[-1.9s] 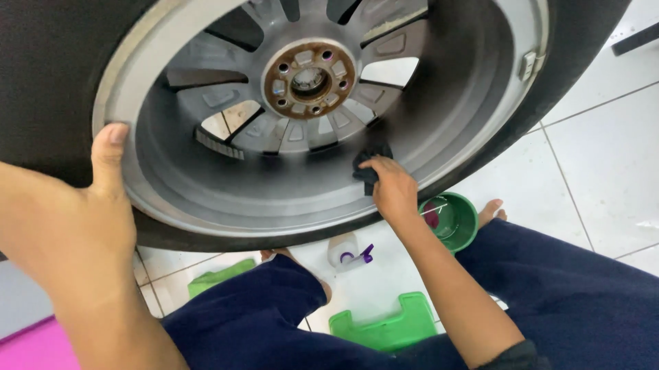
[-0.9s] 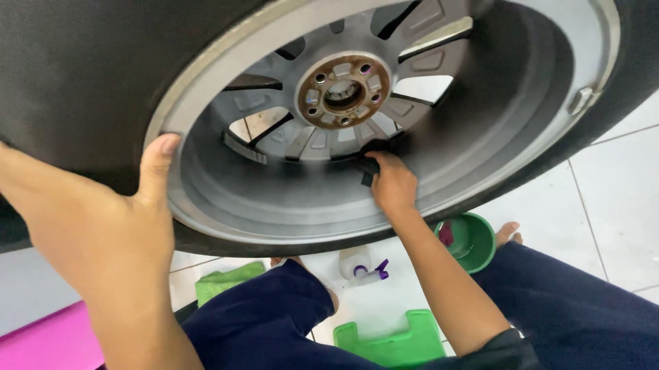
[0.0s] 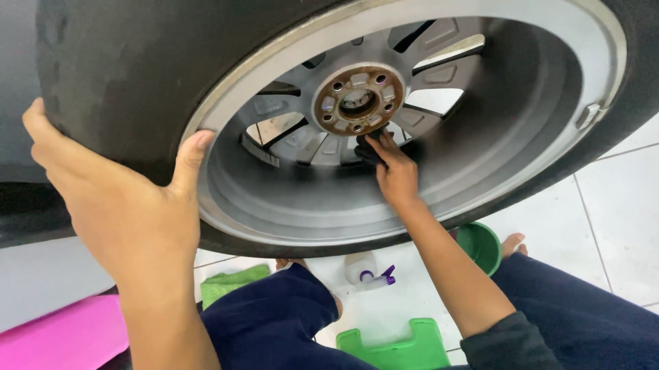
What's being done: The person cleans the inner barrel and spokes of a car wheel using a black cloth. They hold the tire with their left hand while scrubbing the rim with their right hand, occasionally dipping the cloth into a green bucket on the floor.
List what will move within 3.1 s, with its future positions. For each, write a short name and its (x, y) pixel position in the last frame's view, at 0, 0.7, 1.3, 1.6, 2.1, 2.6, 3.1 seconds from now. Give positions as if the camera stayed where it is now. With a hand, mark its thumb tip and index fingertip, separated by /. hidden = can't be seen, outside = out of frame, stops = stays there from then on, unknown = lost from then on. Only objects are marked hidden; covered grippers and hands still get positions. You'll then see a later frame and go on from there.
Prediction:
black cloth: (371, 147) (377, 144) (378, 149) (386, 148) (382, 181) stops
left hand: (216, 121)/(39, 103) (213, 124)/(36, 107) (212, 125)/(34, 113) (208, 124)/(30, 113) (207, 123)/(38, 112) (211, 124)/(32, 109) (209, 124)/(36, 107)
right hand: (386, 166)/(369, 138) (383, 161)/(381, 128) (381, 169)/(366, 144) (388, 167)/(369, 148) (393, 197)/(377, 171) (393, 202)/(377, 173) (394, 196)/(382, 168)

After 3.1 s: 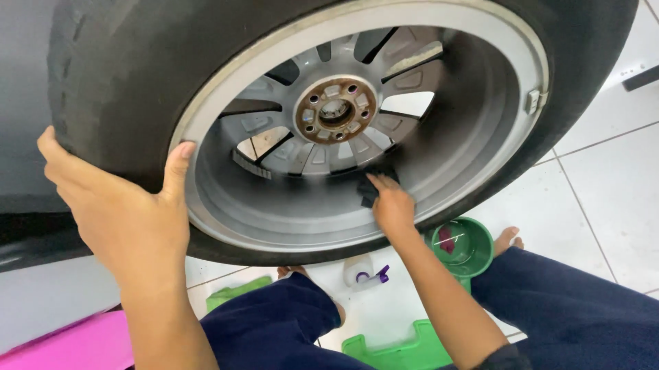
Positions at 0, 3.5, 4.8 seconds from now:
black cloth: (374, 185) (407, 139) (389, 134)
left hand: (193, 138)/(51, 130) (178, 147)/(55, 152) (201, 138)/(54, 137)
right hand: (383, 200)/(369, 174) (411, 165)/(398, 138) (401, 158)/(394, 121)

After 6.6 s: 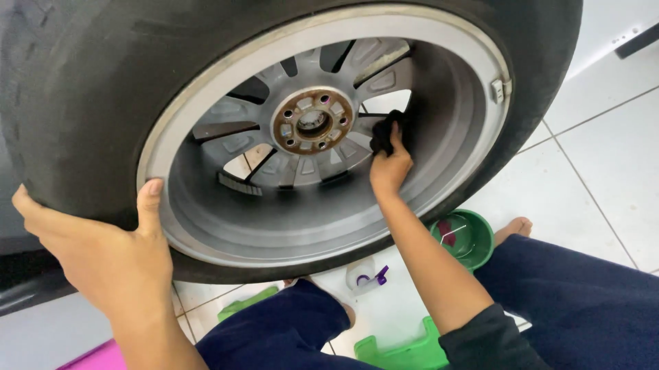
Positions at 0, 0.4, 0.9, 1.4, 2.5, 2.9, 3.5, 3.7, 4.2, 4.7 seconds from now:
black cloth: (386, 133) (350, 155) (373, 139) (370, 143) (369, 133) (340, 156) (329, 160) (309, 167) (262, 150) (301, 164)
left hand: (157, 175)/(23, 192) (159, 175)/(22, 194) (157, 174)/(22, 189) (158, 170)/(19, 191) (156, 171)/(18, 190) (156, 171)/(11, 190) (157, 167)/(14, 188) (157, 169)/(9, 190) stops
right hand: (383, 155)/(392, 122) (365, 174)/(348, 145) (371, 159)/(382, 127) (371, 155)/(384, 133) (369, 158)/(372, 119) (352, 173)/(341, 141) (331, 159)/(341, 143) (315, 169)/(319, 156) (292, 172)/(257, 147) (311, 185)/(295, 180)

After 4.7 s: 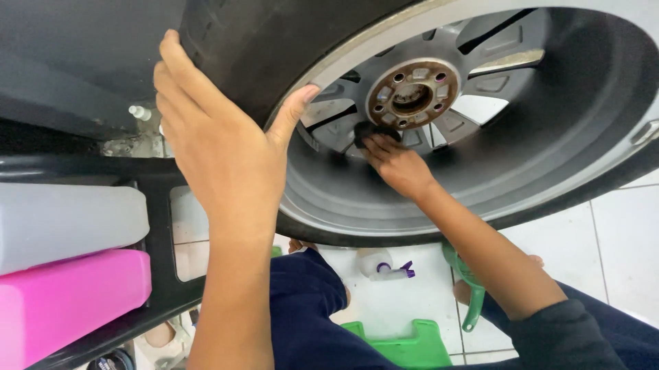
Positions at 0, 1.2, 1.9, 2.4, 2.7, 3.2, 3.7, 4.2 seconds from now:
black cloth: (375, 135) (373, 114) (368, 103) (378, 112) (388, 104) (389, 106) (387, 111) (364, 97)
right hand: (377, 159)/(362, 149) (373, 137)/(365, 130) (381, 130)/(387, 106) (390, 130)/(399, 114) (397, 125)/(403, 113) (398, 121)/(402, 116) (396, 131)/(402, 117) (376, 126)/(381, 106)

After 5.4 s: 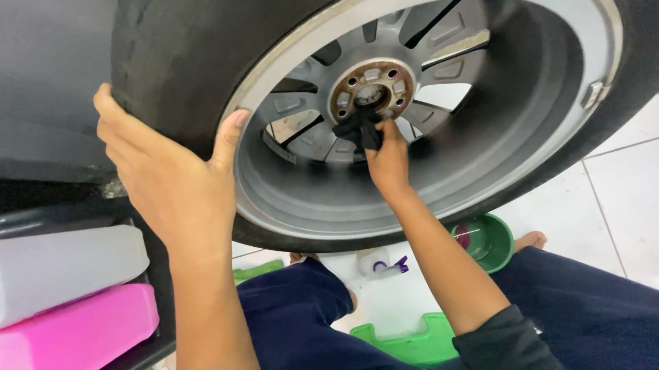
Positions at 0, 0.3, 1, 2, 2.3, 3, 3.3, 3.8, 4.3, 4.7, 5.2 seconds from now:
black cloth: (360, 129) (375, 134) (387, 119) (411, 100) (386, 139) (410, 112) (393, 139) (393, 136) (399, 133) (382, 138) (347, 148)
right hand: (370, 134)/(377, 132) (382, 131)/(390, 136) (393, 120)/(403, 125) (421, 105)/(428, 90) (396, 140)/(398, 132) (418, 110)/(416, 108) (404, 136)/(403, 131) (404, 137)/(403, 133) (409, 131)/(409, 125) (389, 133)/(388, 136) (357, 144)/(353, 145)

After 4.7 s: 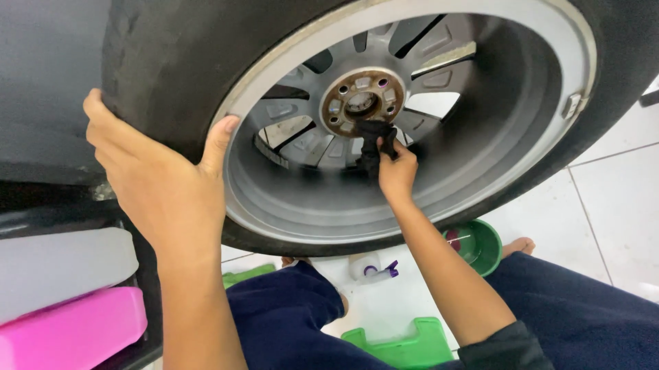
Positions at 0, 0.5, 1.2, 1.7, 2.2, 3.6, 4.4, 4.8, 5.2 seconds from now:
black cloth: (375, 143) (340, 152) (303, 116) (292, 123) (285, 119) (285, 179) (284, 182) (273, 150) (275, 137)
right hand: (382, 138)/(380, 140) (350, 149)/(346, 149) (314, 132)/(308, 102) (302, 128)/(300, 105) (281, 119)/(279, 116) (291, 178)/(290, 163) (296, 187)/(292, 171) (283, 156)/(283, 140) (279, 142)/(279, 137)

